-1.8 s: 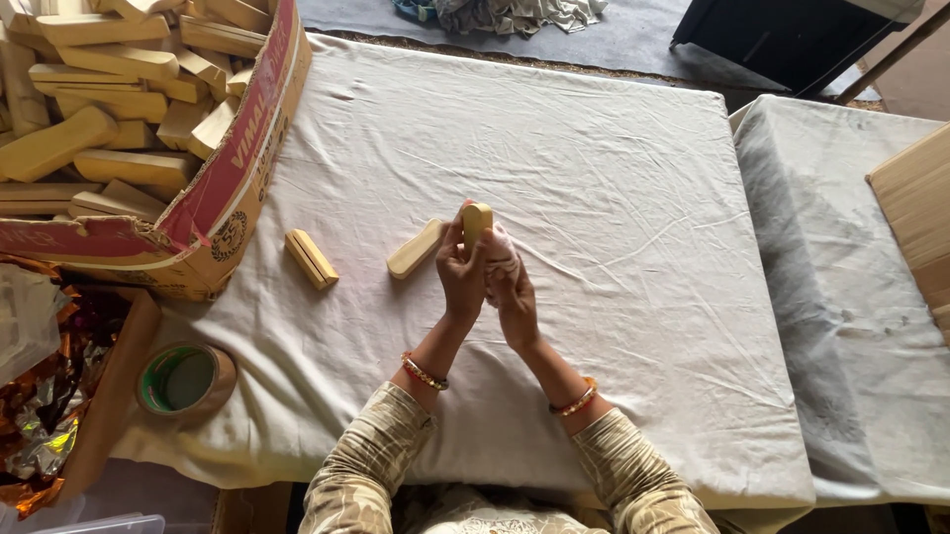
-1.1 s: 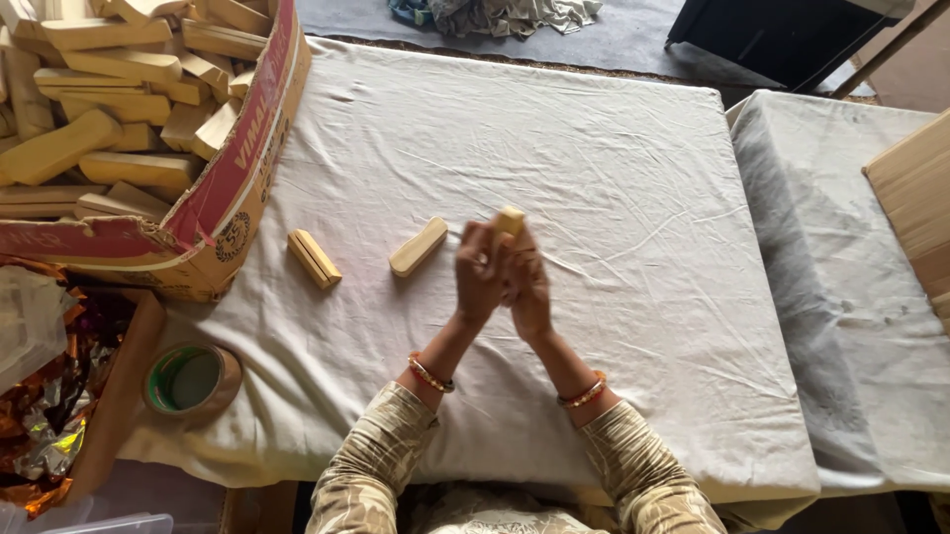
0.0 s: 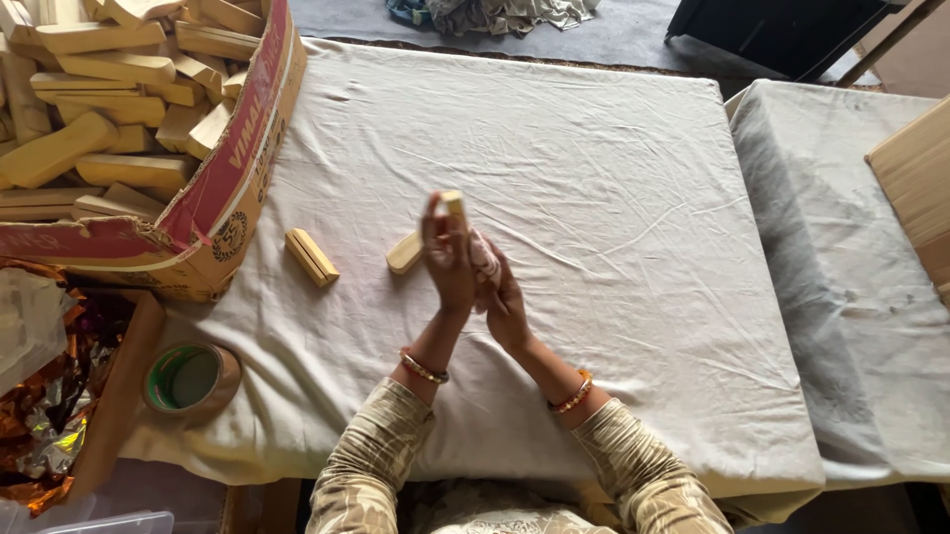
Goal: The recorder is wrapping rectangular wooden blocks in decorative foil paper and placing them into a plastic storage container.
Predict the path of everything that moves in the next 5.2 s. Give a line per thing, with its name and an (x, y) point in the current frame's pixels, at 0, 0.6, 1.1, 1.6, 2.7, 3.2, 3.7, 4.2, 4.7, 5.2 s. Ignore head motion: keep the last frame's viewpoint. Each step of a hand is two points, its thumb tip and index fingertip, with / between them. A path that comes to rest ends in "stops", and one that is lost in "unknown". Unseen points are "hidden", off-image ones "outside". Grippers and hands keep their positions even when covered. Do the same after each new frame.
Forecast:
wooden block: (456, 218) (472, 232) (468, 236) (542, 248) (522, 232) (536, 253) (469, 224) (535, 249) (454, 221) (506, 241)
pink cloth: (485, 260) (505, 243) (505, 248) (575, 224) (549, 221) (575, 231) (492, 253) (565, 224) (475, 261) (531, 233)
left hand: (494, 234)/(493, 211) (479, 228)/(482, 220) (459, 220)/(432, 200) (550, 263)/(540, 236) (517, 236)/(519, 215) (541, 250)/(540, 234) (462, 218)/(467, 201) (553, 255)/(548, 236) (449, 225)/(428, 206) (502, 238)/(505, 233)
right hand: (483, 275)/(488, 237) (511, 256)/(497, 238) (492, 258)/(495, 237) (562, 230)/(566, 219) (549, 238)/(541, 217) (573, 233)/(595, 207) (491, 273)/(493, 239) (563, 245)/(563, 217) (482, 280)/(473, 244) (528, 253)/(530, 225)

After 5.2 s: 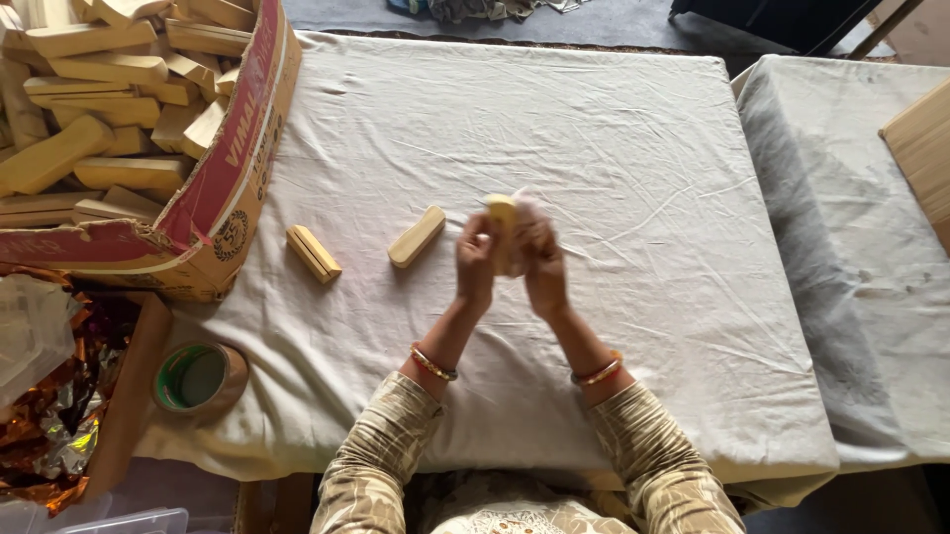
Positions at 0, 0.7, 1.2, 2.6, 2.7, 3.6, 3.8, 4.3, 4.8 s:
wooden block: (502, 228) (527, 228) (444, 198) (526, 227) (530, 227) (533, 226) (526, 233) (523, 241) (506, 232)
wooden block: (416, 236) (416, 236) (416, 236) (460, 207) (483, 214) (496, 232) (504, 237) (501, 244) (484, 239)
pink cloth: (528, 220) (556, 206) (481, 257) (567, 215) stops
left hand: (497, 226)/(501, 220) (541, 246)/(522, 214) (439, 205)/(428, 180) (459, 221)/(447, 199) (476, 210)/(479, 196) (488, 219)/(508, 214) (497, 223)/(517, 221) (515, 231)/(510, 215) (486, 224)/(469, 204)
right hand: (524, 240)/(526, 212) (558, 220)/(545, 201) (476, 265)/(469, 241) (522, 232)/(536, 201) (528, 230)/(536, 201) (550, 218)/(538, 201) (549, 222)/(532, 224) (537, 227)/(531, 213) (498, 262)/(509, 208)

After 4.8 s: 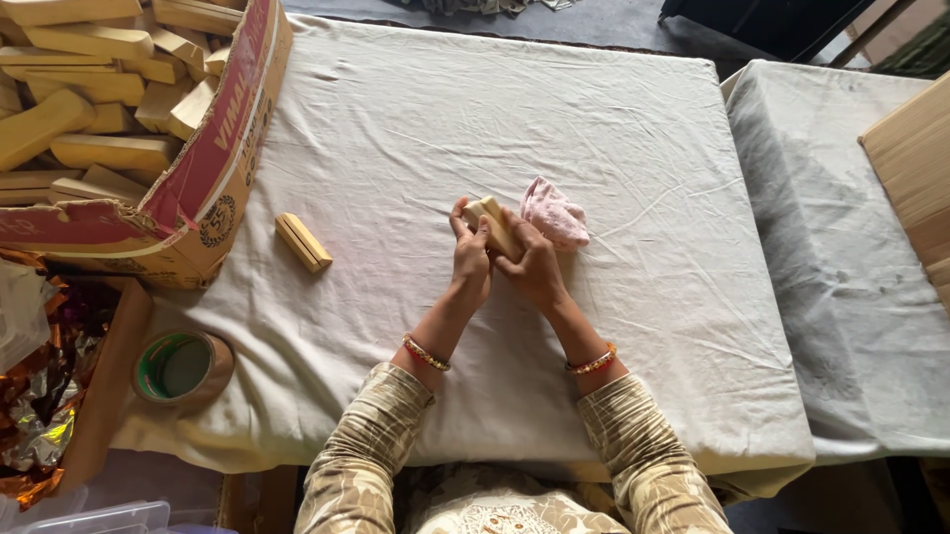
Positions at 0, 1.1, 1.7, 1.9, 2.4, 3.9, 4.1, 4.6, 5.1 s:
wooden block: (502, 227) (487, 232) (485, 227) (486, 230) (485, 230) (490, 226) (481, 230) (487, 228) (490, 230)
pink cloth: (554, 215) (554, 215) (554, 215) (542, 206) (554, 206) (579, 213) stops
left hand: (481, 218)/(463, 198) (459, 257)/(472, 217) (467, 253)/(469, 218) (468, 253)/(468, 219) (466, 252)/(467, 219) (466, 251)/(470, 217) (467, 255)/(472, 220) (448, 319)/(467, 238) outside
right hand: (494, 257)/(506, 203) (506, 259)/(505, 218) (494, 254)/(503, 216) (520, 225)/(525, 204) (546, 223)/(544, 211) (511, 253)/(512, 211) (495, 261)/(492, 221) (509, 250)/(498, 215) (517, 253)/(504, 215)

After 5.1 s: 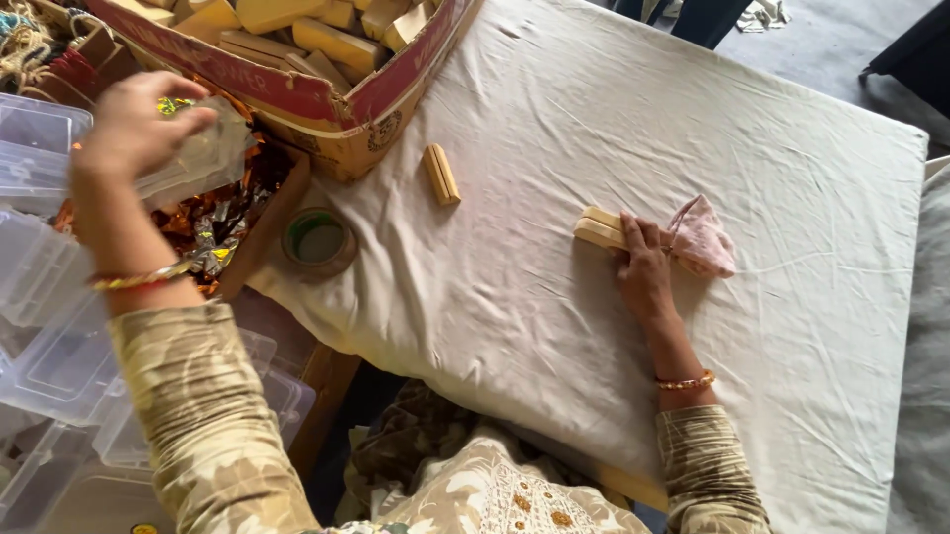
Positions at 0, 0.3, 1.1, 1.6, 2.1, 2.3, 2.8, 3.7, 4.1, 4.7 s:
wooden block: (604, 221) (605, 222) (607, 220) (647, 211) (734, 211) (728, 211) (647, 205) (621, 227) stops
wooden block: (598, 234) (599, 236) (601, 234) (637, 219) (636, 216) (635, 215) (633, 212) (612, 238) stops
orange foil sheet: hidden hidden (193, 54) (578, 94) (630, 205) (637, 213) (613, 216) (630, 214) stops
left hand: (216, 120)/(198, 100) (220, 137)/(194, 87) outside/(117, 7) (576, 192)/(578, 183) (621, 283)/(626, 244) (609, 196)/(613, 193) (562, 247)/(585, 238) (587, 231)/(593, 213) (579, 232)/(602, 204) (570, 241)/(585, 221)
right hand: (621, 253)/(624, 211) (620, 253)/(624, 213) (622, 253)/(626, 211) (645, 236)/(666, 211) (727, 223)/(740, 208) (715, 228)/(738, 206) (630, 227)/(659, 196) (623, 260)/(639, 213) (628, 264)/(641, 222) (628, 263)/(646, 225)

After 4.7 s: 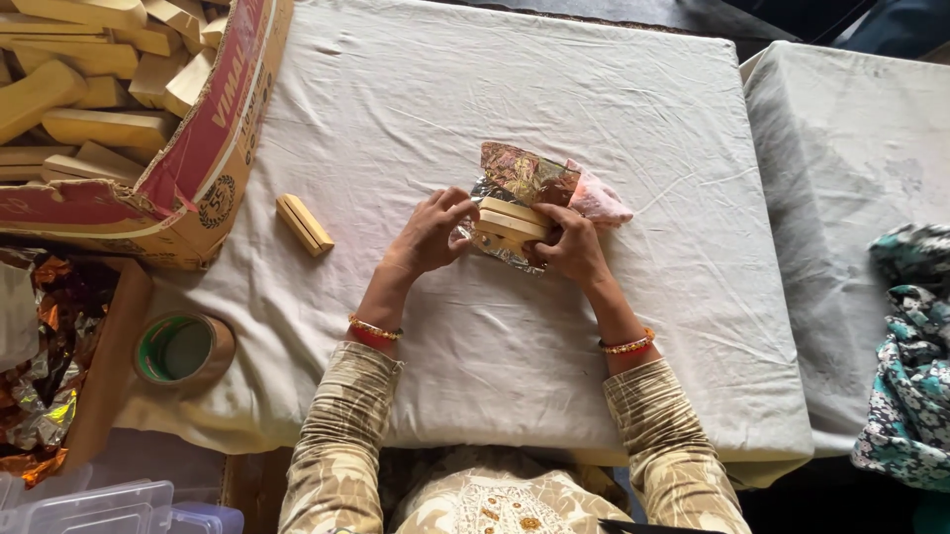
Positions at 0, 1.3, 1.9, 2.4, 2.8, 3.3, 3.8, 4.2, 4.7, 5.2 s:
orange foil sheet: (520, 202) (504, 211) (506, 208) (506, 209) (505, 207) (504, 209) (503, 218) (502, 217) (505, 216) (513, 219)
left hand: (468, 242)/(475, 219) (479, 240)/(492, 207) (479, 239)/(489, 205) (482, 262)/(500, 206) (483, 253)/(486, 237) (482, 242)/(480, 235) (485, 243)/(477, 236) (468, 256)/(466, 227) (477, 228)/(483, 211) (509, 246)/(509, 230)
right hand: (530, 245)/(534, 203) (520, 251)/(524, 205) (523, 248)/(528, 204) (519, 251)/(524, 199) (508, 280)/(506, 213) (525, 247)/(532, 235) (525, 241)/(536, 239) (530, 241)/(539, 239) (528, 239)/(534, 238) (525, 240)/(529, 235)

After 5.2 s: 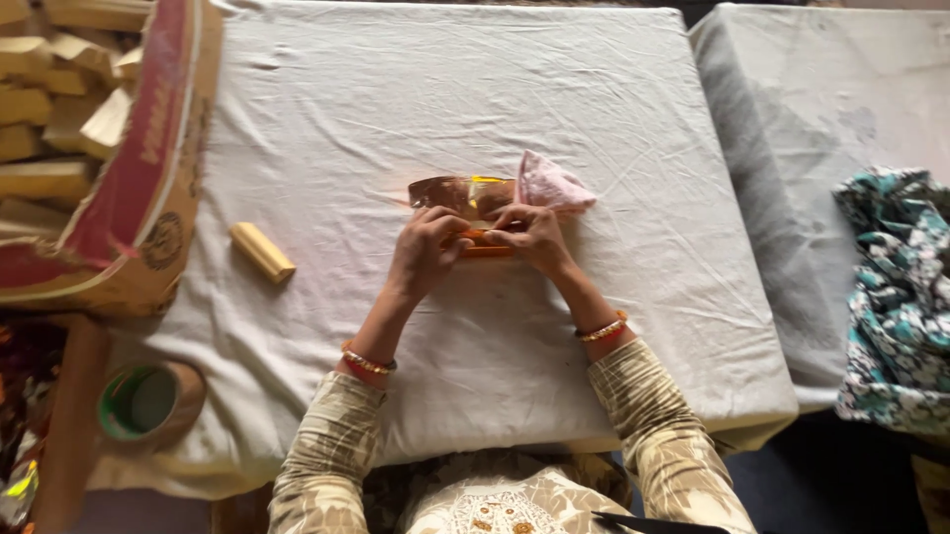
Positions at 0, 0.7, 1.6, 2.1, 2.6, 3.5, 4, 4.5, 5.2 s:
orange foil sheet: (472, 215) (466, 214) (480, 234) (477, 235) (476, 235) (481, 234) (471, 233) (467, 234) (464, 228)
left hand: (471, 244)/(468, 228) (463, 234)/(462, 229) (464, 232)/(463, 232) (460, 235)/(461, 236) (462, 241)/(462, 240) (461, 243)/(458, 241) (461, 239)/(451, 193) (451, 227)/(449, 213) (453, 232)/(451, 208)
right hand: (488, 234)/(491, 229) (477, 188)/(484, 165) (500, 234)/(492, 222) (491, 235)/(491, 229) (491, 236)/(490, 232) (495, 250)/(493, 209) (497, 241)/(513, 217) (479, 243)/(485, 230) (491, 222)/(495, 212)

